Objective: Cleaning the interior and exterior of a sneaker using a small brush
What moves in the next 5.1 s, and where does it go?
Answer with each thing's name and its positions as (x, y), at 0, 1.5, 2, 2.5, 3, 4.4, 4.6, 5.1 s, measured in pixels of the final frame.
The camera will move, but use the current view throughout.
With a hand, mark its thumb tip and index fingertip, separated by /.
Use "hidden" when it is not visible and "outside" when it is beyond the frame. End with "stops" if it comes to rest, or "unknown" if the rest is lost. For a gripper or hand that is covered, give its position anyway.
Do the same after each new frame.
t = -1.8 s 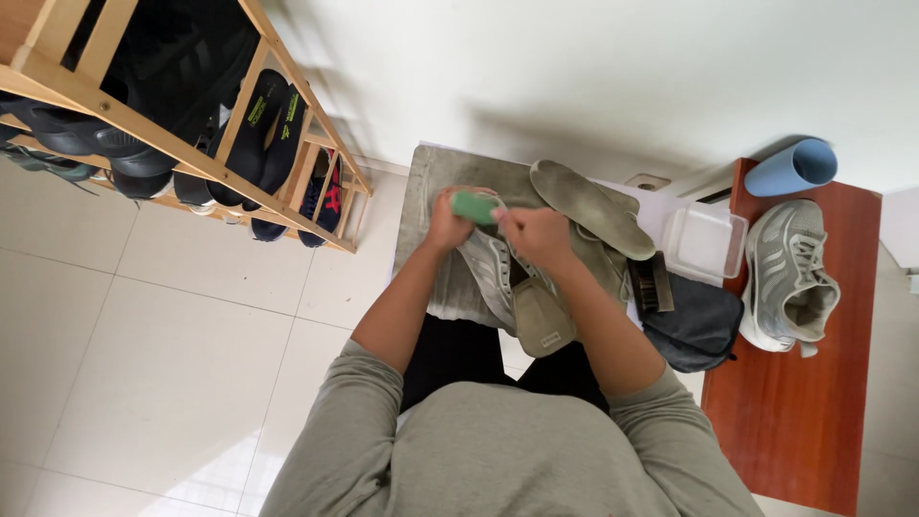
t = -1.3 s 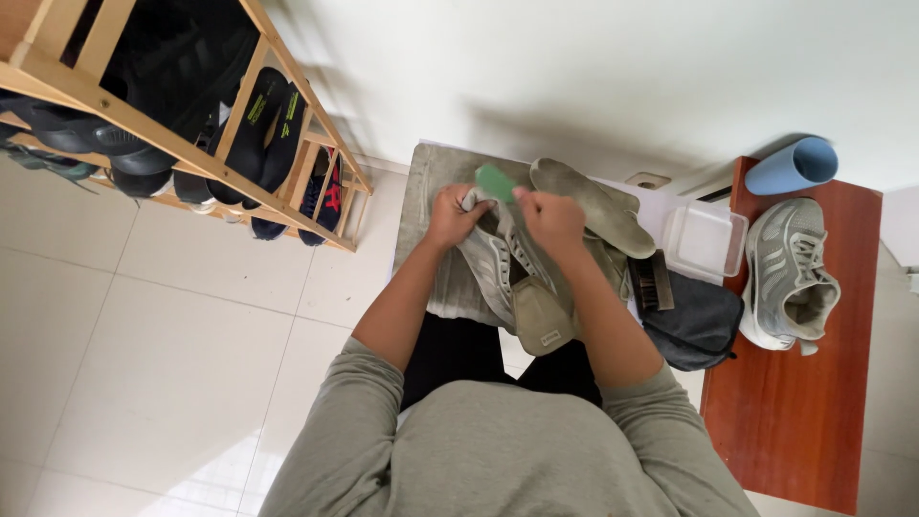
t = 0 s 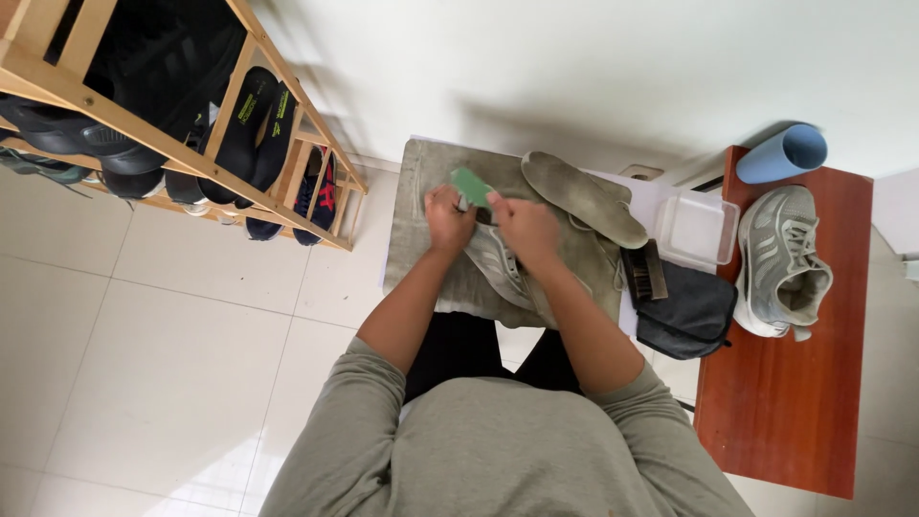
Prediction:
small green brush: (477, 191) (492, 183) (472, 200) (521, 176) (577, 206) (600, 226) (612, 228) (601, 231)
grey unlaced sneaker: (501, 263) (504, 261) (501, 259) (509, 255) (510, 250) (508, 239) stops
left hand: (476, 198)/(471, 195) (479, 194)/(471, 193) (481, 195)/(475, 193) (483, 193)/(478, 187) (508, 198)/(493, 178) (435, 163)/(432, 140) (422, 185)/(429, 156) (417, 202)/(418, 170)
right hand: (493, 190)/(513, 230) (502, 189)/(527, 221) (487, 199)/(516, 224) (539, 178)/(556, 218) (593, 214)/(586, 254) (614, 240)/(600, 278) (626, 242)/(609, 279) (615, 244)/(601, 281)

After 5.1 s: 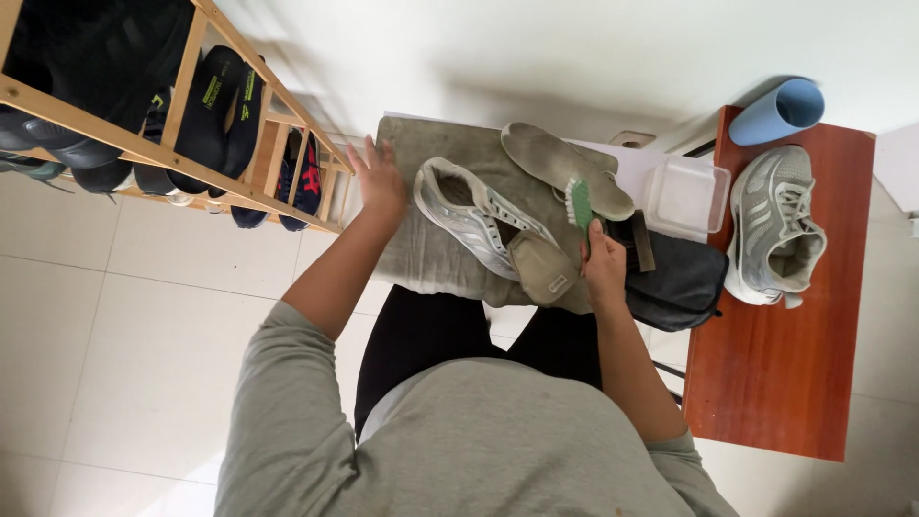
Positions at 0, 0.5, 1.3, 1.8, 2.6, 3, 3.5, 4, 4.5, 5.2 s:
left hand: (392, 185)/(391, 152) (487, 215)/(468, 202) (456, 262)/(469, 247) (460, 266)/(487, 244) (492, 279)/(501, 223) (503, 242)/(503, 236) (509, 234)/(501, 190) (519, 178)/(534, 168) (558, 183)/(534, 188) (439, 128)/(483, 153)
right hand: (595, 220)/(582, 259) (569, 232)/(577, 257) (553, 246)/(576, 260) (553, 243)/(573, 258) (560, 241)/(584, 258) (554, 226)/(552, 239) (565, 228)/(553, 249) (576, 228)/(562, 247) (580, 225)/(568, 247) (514, 256)/(553, 256)

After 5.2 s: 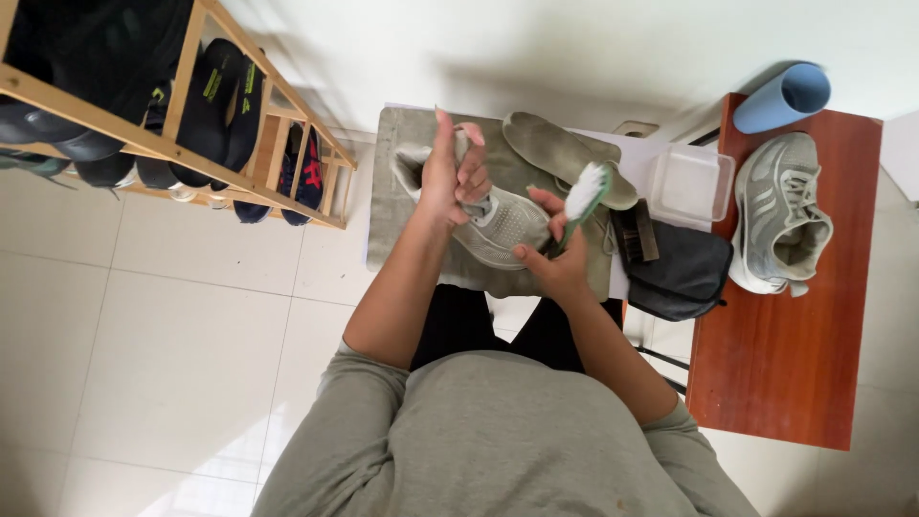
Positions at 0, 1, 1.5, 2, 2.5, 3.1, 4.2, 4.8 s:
small green brush: (583, 203) (449, 269) (443, 273) (449, 273) (496, 257) (556, 227) (703, 171) (690, 182)
grey unlaced sneaker: (481, 211) (451, 177) (448, 178) (450, 179) (472, 177) (497, 184) stops
left hand: (437, 113)/(482, 138) (384, 163)/(395, 189) (392, 176)/(392, 197) (397, 180)/(395, 191) (378, 166)/(406, 160) (512, 220)/(491, 190) (533, 194)/(524, 185) (525, 183)/(524, 176)
right hand: (515, 242)/(554, 242) (438, 266)/(462, 268) (437, 268)/(458, 270) (444, 267)/(461, 271) (477, 257)/(499, 236) (518, 253)/(542, 226) (693, 189)/(713, 187) (700, 194)/(701, 199)

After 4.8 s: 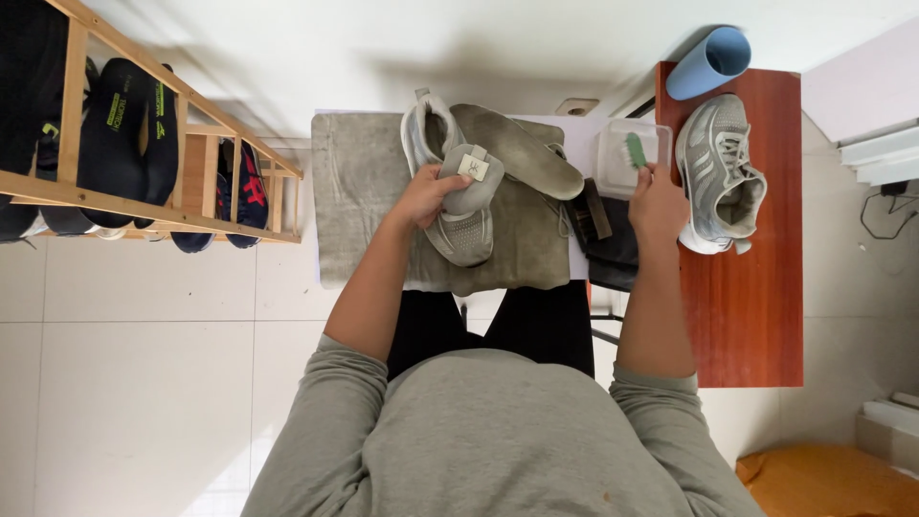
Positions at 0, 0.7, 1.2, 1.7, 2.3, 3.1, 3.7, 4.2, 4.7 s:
small green brush: (636, 155) (657, 165) (611, 156) (496, 189) (473, 193) (470, 189) (464, 189) (470, 156) (453, 185)
left hand: (474, 178)/(473, 171) (471, 170)/(472, 169) (466, 170)/(460, 175) (464, 160)/(463, 168) (459, 153)/(462, 170) (458, 152)/(460, 174) (455, 147)/(461, 173) (452, 143)/(460, 171) (447, 142)/(450, 169)
right hand: (646, 167)/(649, 170) (663, 185)/(671, 156) (622, 180)/(624, 160) (493, 182)/(522, 179) (458, 187)/(497, 181) (458, 189)/(491, 175) (444, 189)/(487, 173) (448, 164)/(493, 157) (432, 192)/(471, 168)

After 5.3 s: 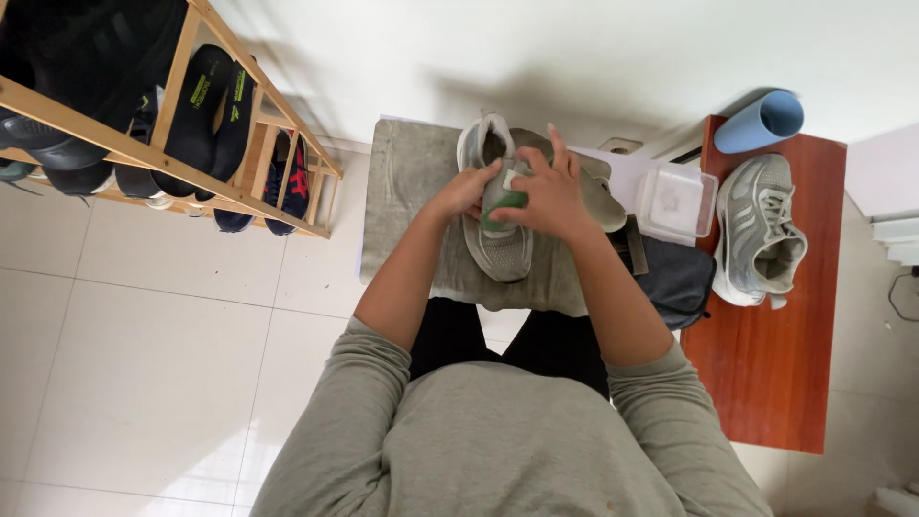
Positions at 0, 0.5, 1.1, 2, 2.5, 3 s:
small green brush: (504, 210) (523, 178) (530, 197) (520, 211) (530, 194) (527, 196)
right hand: (487, 213)/(521, 190) (501, 187)/(542, 179) (513, 197)/(549, 194) (504, 211)/(538, 200) (515, 196)/(548, 190) (509, 203)/(542, 190)

